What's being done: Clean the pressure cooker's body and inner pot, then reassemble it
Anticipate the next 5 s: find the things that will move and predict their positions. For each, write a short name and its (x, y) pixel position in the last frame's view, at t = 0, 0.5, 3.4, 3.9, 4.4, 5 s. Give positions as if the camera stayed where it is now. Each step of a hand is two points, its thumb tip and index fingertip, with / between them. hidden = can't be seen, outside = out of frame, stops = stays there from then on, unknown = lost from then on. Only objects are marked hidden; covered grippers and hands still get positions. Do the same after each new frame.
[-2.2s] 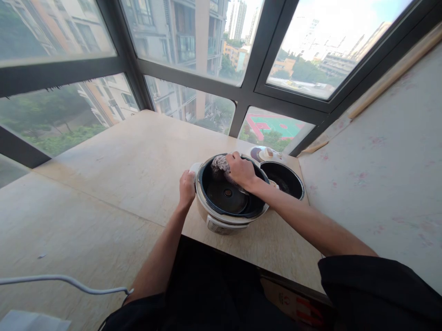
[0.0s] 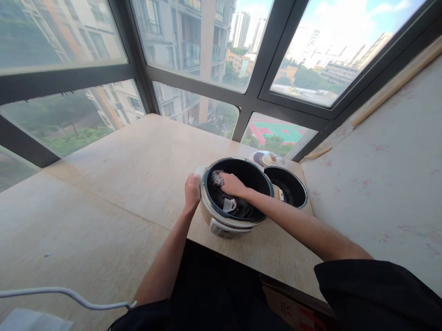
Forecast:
gray-purple patterned cloth: (221, 184) (244, 196) (202, 206) (235, 230) (302, 241) (280, 236)
right hand: (221, 186)/(216, 183) (236, 184)/(233, 183) (210, 233)/(199, 213) (246, 254)/(235, 232) (310, 234)/(301, 205) (284, 231)/(270, 207)

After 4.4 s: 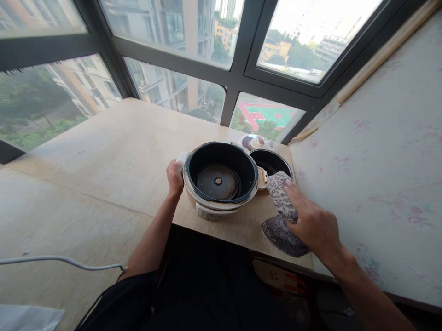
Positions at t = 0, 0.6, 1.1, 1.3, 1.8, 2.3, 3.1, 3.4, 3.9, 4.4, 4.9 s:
gray-purple patterned cloth: (282, 219) (263, 215) (247, 229) (239, 238) (282, 227) (277, 218) (270, 162) (236, 160) (199, 166) (256, 160) (317, 185)
left hand: (179, 162)/(177, 170) (178, 162)/(178, 171) (178, 162)/(177, 170) (178, 162)/(178, 170) (178, 162)/(179, 171) (177, 162)/(180, 171) (179, 162)/(181, 170) (179, 162)/(181, 170) (181, 162)/(179, 170) (175, 169)/(175, 174) (181, 175)/(173, 171)
right hand: (290, 212)/(282, 185) (267, 211)/(254, 189) (256, 233)/(241, 207) (249, 238)/(236, 208) (297, 208)/(294, 196) (288, 196)/(287, 189) (280, 135)/(287, 131) (224, 129)/(230, 128) (189, 165)/(186, 151) (272, 158)/(281, 144) (360, 187)/(348, 177)

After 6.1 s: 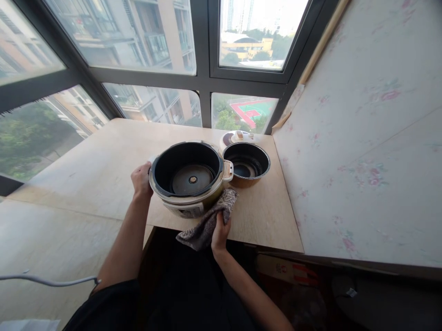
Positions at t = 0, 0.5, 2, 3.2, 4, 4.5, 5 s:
pressure cooker body: (189, 178) (176, 177) (179, 171) stops
gray-purple patterned cloth: (206, 225) (203, 216) (225, 217) (213, 205) (165, 222) (256, 198) (210, 193)
right hand: (220, 210)/(221, 206) (214, 182)/(215, 178) (237, 198)/(233, 197) (206, 193)/(209, 185) (169, 228)/(170, 209) (261, 189)/(261, 182) (214, 197)/(205, 182)

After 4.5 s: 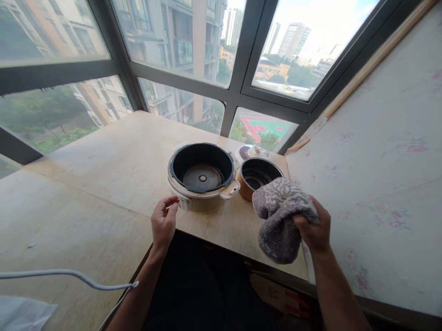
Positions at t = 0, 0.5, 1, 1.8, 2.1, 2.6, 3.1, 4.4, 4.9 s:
pressure cooker body: (202, 177) (202, 177) (202, 177) (202, 177) (202, 177) (208, 177) (203, 178) (192, 183) (192, 184)
gray-purple patterned cloth: (282, 217) (232, 202) (252, 188) (245, 180) (248, 186) (262, 203) (264, 203) (234, 214) (224, 230)
left hand: (177, 202)/(177, 197) (180, 198)/(179, 194) (183, 204)/(184, 201) (234, 196)/(234, 200) (230, 199)/(231, 204) (223, 204)/(224, 211) (203, 206)/(204, 216) (171, 206)/(167, 218) (169, 206)/(166, 214)
right hand: (289, 209)/(288, 202) (236, 207)/(229, 191) (259, 179)/(254, 170) (240, 158)/(236, 146) (244, 172)/(239, 167) (277, 191)/(266, 187) (275, 185)/(272, 178) (240, 194)/(232, 182) (230, 215)/(217, 203)

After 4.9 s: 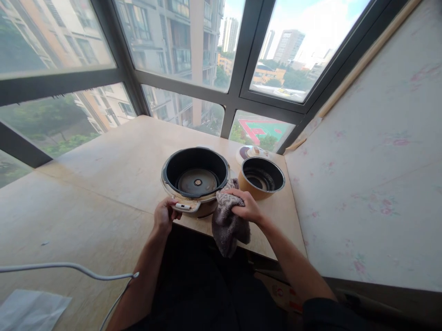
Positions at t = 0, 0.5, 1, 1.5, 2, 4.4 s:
gray-purple patterned cloth: (229, 222) (229, 209) (220, 226) (225, 217) (221, 228) (205, 224)
left hand: (176, 201)/(174, 208) (173, 200)/(170, 207) (163, 185)/(157, 181) (169, 172)/(159, 166) (172, 173)/(168, 160) (162, 156)/(160, 156)
right hand: (234, 208)/(222, 197) (246, 192)/(247, 183) (232, 186)/(228, 184) (236, 180)/(234, 181) (233, 192)/(230, 194) (222, 200)/(222, 195)

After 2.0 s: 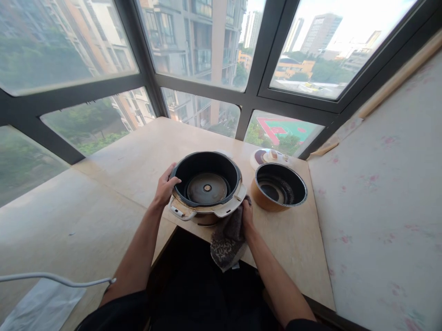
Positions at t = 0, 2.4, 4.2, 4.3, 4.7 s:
pressure cooker body: (207, 187) (200, 180) stops
gray-purple patterned cloth: (229, 240) (211, 233) (215, 223) (196, 230) (207, 242)
left hand: (180, 178)/(178, 164) (172, 159)/(171, 159) (163, 158)/(169, 164) (166, 157)/(171, 162) (160, 163)/(166, 168)
right hand: (244, 201)/(240, 202) (231, 209)/(232, 203) (205, 221)/(207, 213) (184, 236)/(185, 225) (234, 214)/(233, 212)

